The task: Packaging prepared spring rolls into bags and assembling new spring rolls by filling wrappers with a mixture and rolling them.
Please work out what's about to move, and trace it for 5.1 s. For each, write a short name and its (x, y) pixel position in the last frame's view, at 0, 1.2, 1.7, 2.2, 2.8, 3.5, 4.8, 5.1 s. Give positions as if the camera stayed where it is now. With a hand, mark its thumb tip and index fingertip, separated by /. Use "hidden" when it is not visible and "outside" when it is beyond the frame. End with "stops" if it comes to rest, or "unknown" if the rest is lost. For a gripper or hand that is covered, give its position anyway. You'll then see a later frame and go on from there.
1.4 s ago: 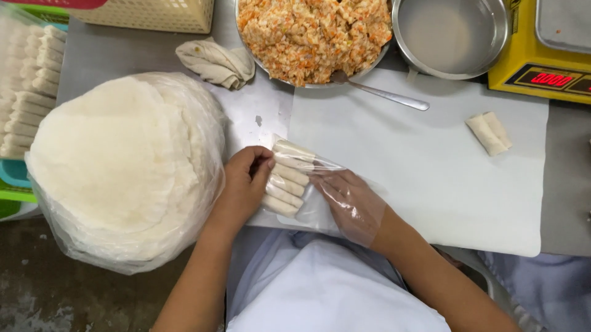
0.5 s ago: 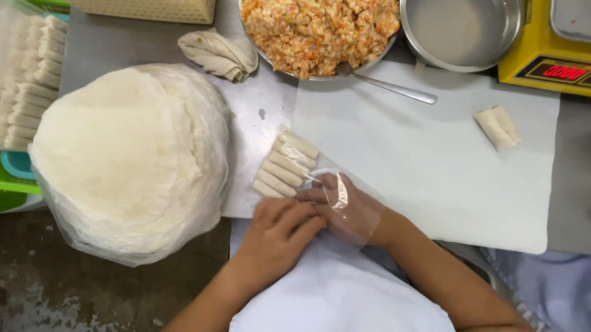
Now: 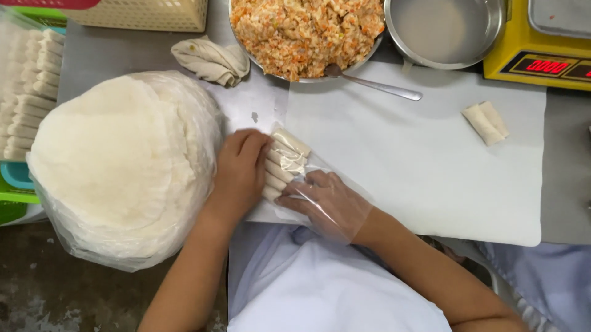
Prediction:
clear plastic bag of spring rolls: (297, 175) (305, 184) (293, 172) (366, 205) (503, 162) stops
pair of loose spring rolls: (485, 123) (485, 123) (477, 115) (482, 188) outside hidden hidden hidden
thin round spring roll wrapper: hidden hidden hidden hidden hidden (117, 166) (380, 172) (332, 174)
round spring roll wrapper sheets: hidden hidden hidden hidden hidden (117, 166) (380, 172) (332, 174)
left hand: (265, 143)/(269, 140) (310, 168)/(303, 128) (332, 250)/(347, 190) (392, 156)/(400, 127) (451, 258)/(476, 265) (177, 197)/(155, 190) (91, 201)/(66, 187) (300, 200)/(307, 183)
right hand: (303, 207)/(280, 203) (310, 226)/(305, 190) (462, 124)/(493, 91) (483, 193)/(480, 173) outside (340, 185)/(337, 157) (426, 95)/(404, 72) (324, 226)/(318, 195)

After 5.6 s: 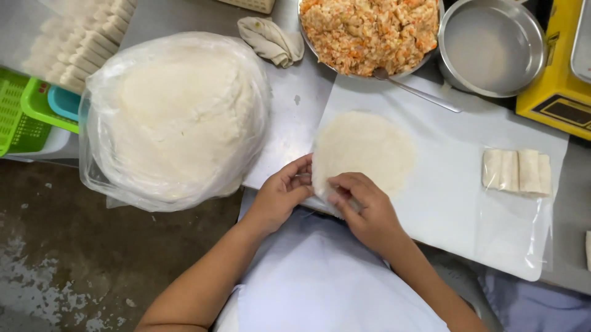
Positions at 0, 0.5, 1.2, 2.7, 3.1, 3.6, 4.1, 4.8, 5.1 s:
thin round spring roll wrapper: (363, 157) (364, 154) (363, 156) (342, 180) (333, 186) (352, 176) (339, 184) (445, 172) (399, 137)
round spring roll wrapper sheets: (363, 157) (364, 155) (363, 157) (337, 186) (331, 187) (342, 184) (329, 194) (160, 86) (166, 85)
left hand: (314, 193)/(315, 154) (317, 181)/(311, 163) (318, 184)/(314, 166) (309, 193)/(307, 170) (300, 170)/(301, 157) (334, 192)/(334, 161) (296, 186)/(303, 183) (86, 67)/(78, 31) (378, 201)/(397, 181)
right hand: (330, 197)/(331, 182) (321, 198)/(323, 184) (336, 184)/(329, 181) (357, 170)/(353, 160) (374, 172)/(362, 172) (333, 175)/(322, 172) (361, 165)/(359, 167) (484, 176)/(483, 168) (430, 152)/(428, 112)

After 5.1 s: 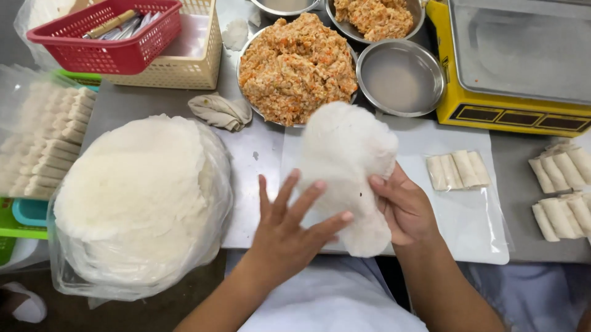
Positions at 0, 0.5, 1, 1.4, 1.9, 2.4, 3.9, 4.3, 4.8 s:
thin round spring roll wrapper: (346, 173) (310, 188) (316, 194) (315, 199) (315, 203) (315, 192) (321, 189) (317, 187) (314, 184)
metal fork: (355, 131) (355, 131) (319, 116) (323, 128) (339, 160) (348, 225) (365, 128) stops
dollop of orange filling: hidden hidden hidden (296, 121) (304, 169) (313, 226) (317, 210) (316, 208) (314, 206)
left hand: (343, 234)/(350, 215) (328, 217)/(338, 208) (357, 255)/(361, 209) (316, 264)/(327, 224) (306, 246)/(304, 243) (309, 239)/(312, 236) (304, 186)/(305, 172) (309, 215)/(315, 199) (298, 203)/(299, 201)
right hand: (373, 181)/(364, 147) (384, 164)/(373, 156) (344, 134)/(318, 116) (354, 151)/(327, 126) (362, 163)/(340, 156) (370, 231)/(352, 224) (344, 143)/(337, 140) (311, 237)/(310, 226) (334, 190)/(329, 182)

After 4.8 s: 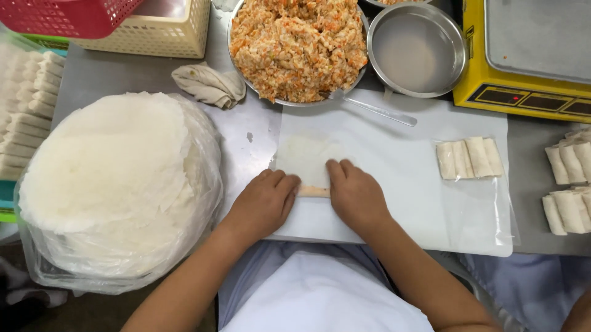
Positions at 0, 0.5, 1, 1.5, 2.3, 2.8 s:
thin round spring roll wrapper: (314, 168) (314, 163) (325, 165) (326, 165) (315, 164) (314, 157)
left hand: (295, 189)/(297, 186) (282, 192)/(271, 184) (305, 198)/(312, 194) (313, 200)/(322, 189) (315, 187)/(314, 181) (320, 181)/(317, 170)
right hand: (335, 174)/(330, 165) (314, 204)/(295, 179) (343, 208)/(334, 187) (344, 200)/(331, 185) (327, 184)/(325, 181) (325, 163)/(316, 151)

